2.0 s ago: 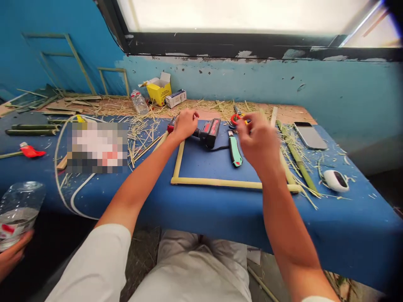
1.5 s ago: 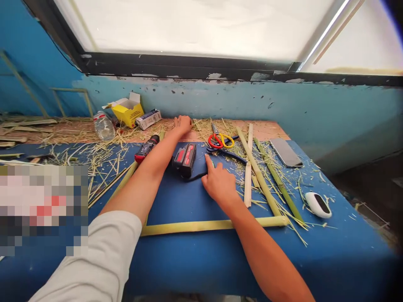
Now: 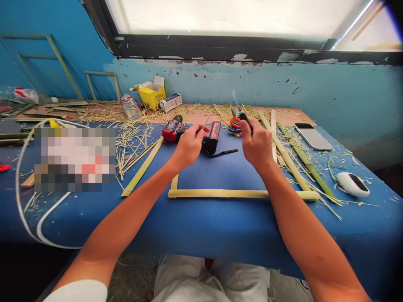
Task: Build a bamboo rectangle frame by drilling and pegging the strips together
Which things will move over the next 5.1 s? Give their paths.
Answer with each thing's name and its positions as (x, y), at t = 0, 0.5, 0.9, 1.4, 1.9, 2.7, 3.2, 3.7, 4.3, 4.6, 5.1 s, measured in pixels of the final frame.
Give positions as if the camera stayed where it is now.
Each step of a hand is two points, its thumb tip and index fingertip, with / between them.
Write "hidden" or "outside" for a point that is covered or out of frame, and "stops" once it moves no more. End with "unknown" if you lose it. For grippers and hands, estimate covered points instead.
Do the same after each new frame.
green and black utility knife: (244, 122) (231, 145) (238, 134) (221, 138) (220, 138) stops
small thin bamboo sliver: (205, 123) (206, 123) (171, 97) (203, 130) stops
left hand: (206, 129)/(210, 133) (202, 130)/(207, 130) (169, 110)/(175, 113) (206, 131)/(206, 137) (214, 134)/(203, 140) (211, 136)/(200, 142) (216, 134)/(200, 142) (216, 133)/(200, 144) (220, 131)/(197, 141) stops
right hand: (240, 121)/(236, 124) (229, 128)/(220, 144) (242, 117)/(226, 134) (214, 143)/(217, 131) (213, 143)/(219, 144) (213, 145)/(222, 144) stops

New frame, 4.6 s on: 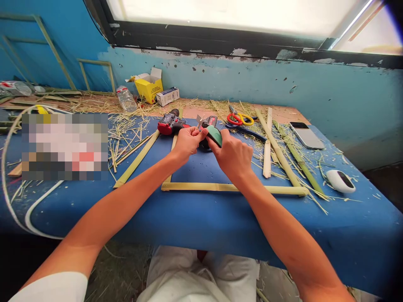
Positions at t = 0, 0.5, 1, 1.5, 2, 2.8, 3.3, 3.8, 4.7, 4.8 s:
green and black utility knife: (214, 134) (214, 134) (216, 133) (235, 122) (225, 132) (221, 137) (221, 137) (221, 138) stops
left hand: (215, 125)/(193, 135) (216, 123)/(193, 135) (217, 124)/(194, 134) (208, 120)/(191, 131) (200, 119)/(202, 132) (218, 137)/(200, 139) (221, 139)/(201, 139) (218, 140)/(200, 141) (214, 140)/(198, 141) (215, 140)/(198, 141)
right hand: (208, 138)/(221, 140) (209, 137)/(220, 140) (209, 136)/(221, 139) (227, 124)/(234, 130) (220, 139)/(222, 137) (216, 143)/(221, 145) (216, 143)/(221, 146) (217, 145)/(221, 147) (222, 146)/(223, 143) (222, 147)/(224, 143)

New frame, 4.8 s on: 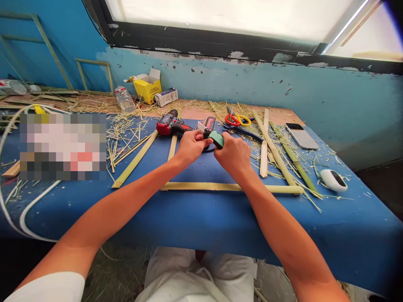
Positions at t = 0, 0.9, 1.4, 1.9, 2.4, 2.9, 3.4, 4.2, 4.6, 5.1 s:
green and black utility knife: (216, 138) (221, 136) (230, 131) (244, 121) (232, 133) (260, 118) (233, 129) (222, 137) stops
left hand: (213, 141)/(197, 141) (218, 134)/(201, 139) (215, 129)/(208, 142) (211, 125)/(206, 138) (219, 128)/(209, 144) (213, 129)/(205, 139) (208, 136)/(213, 136) (217, 133)/(205, 142) (216, 132)/(202, 143) (214, 131)/(203, 143)
right hand: (221, 147)/(222, 143) (221, 141)/(224, 140) (231, 135)/(233, 132) (240, 128)/(239, 130) (228, 138)/(228, 136) (253, 123)/(253, 124) (228, 135)/(229, 133) (218, 143)/(221, 141) stops

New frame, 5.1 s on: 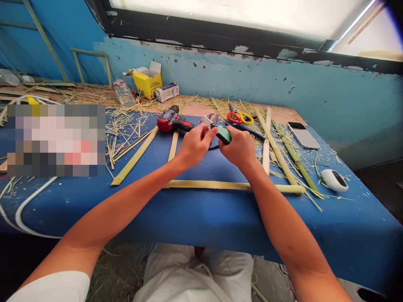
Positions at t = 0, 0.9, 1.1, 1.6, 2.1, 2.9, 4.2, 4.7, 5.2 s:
green and black utility knife: (223, 134) (233, 128) (236, 126) (225, 135) (223, 131) (221, 131) (226, 122) (229, 130) (227, 133)
small thin bamboo sliver: (208, 126) (215, 133) (208, 124) (210, 130) (209, 126) (208, 126) stops
left hand: (218, 128)/(206, 140) (225, 137)/(209, 147) (218, 131)/(203, 140) (220, 135)/(205, 140) (217, 128)/(205, 136) (220, 124)/(201, 136) (224, 130)/(200, 138) (212, 121)/(208, 135) (214, 120)/(207, 136)

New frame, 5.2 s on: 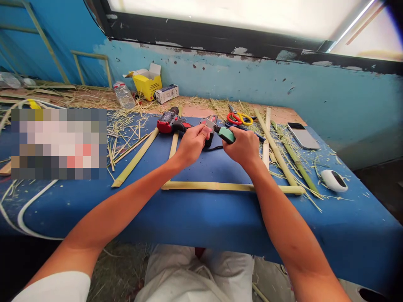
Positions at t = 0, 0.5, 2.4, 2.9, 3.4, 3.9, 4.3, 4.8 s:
green and black utility knife: (226, 134) (234, 125) (225, 133) (238, 120) (226, 135) (224, 135) (227, 132) (248, 121)
right hand: (224, 140)/(226, 139) (231, 133)/(231, 135) (225, 141)/(224, 141) (235, 130)/(237, 133) (223, 142)/(224, 142) (222, 142)/(224, 143) (228, 139)/(228, 139) (246, 127)/(246, 130)

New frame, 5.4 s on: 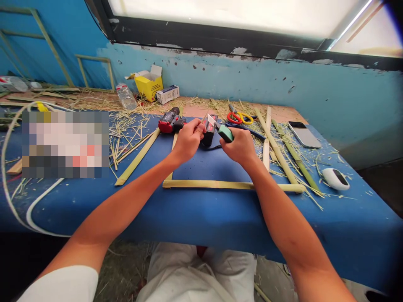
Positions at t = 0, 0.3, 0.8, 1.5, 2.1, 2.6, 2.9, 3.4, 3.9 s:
green and black utility knife: (225, 133) (224, 134) (225, 133) (256, 114) (235, 127) (225, 135) (226, 134) (227, 131) (249, 120)
small thin bamboo sliver: (203, 121) (206, 122) (208, 122) (213, 127) (207, 121) (207, 121) (208, 120) (208, 120) (204, 119)
left hand: (207, 122)/(204, 133) (206, 127)/(205, 135) (206, 128)/(205, 137) (209, 130)/(207, 140) (206, 125)/(209, 134) (209, 125)/(210, 133) (208, 127)/(209, 135) (206, 126)/(208, 134) (202, 125)/(204, 133)
right hand: (222, 140)/(224, 142) (222, 141)/(224, 143) (226, 139)/(227, 138) (248, 129)/(250, 130) (231, 135)/(232, 139) (223, 142)/(225, 144) (224, 142)/(225, 143) (228, 139)/(229, 138) (245, 129)/(246, 133)

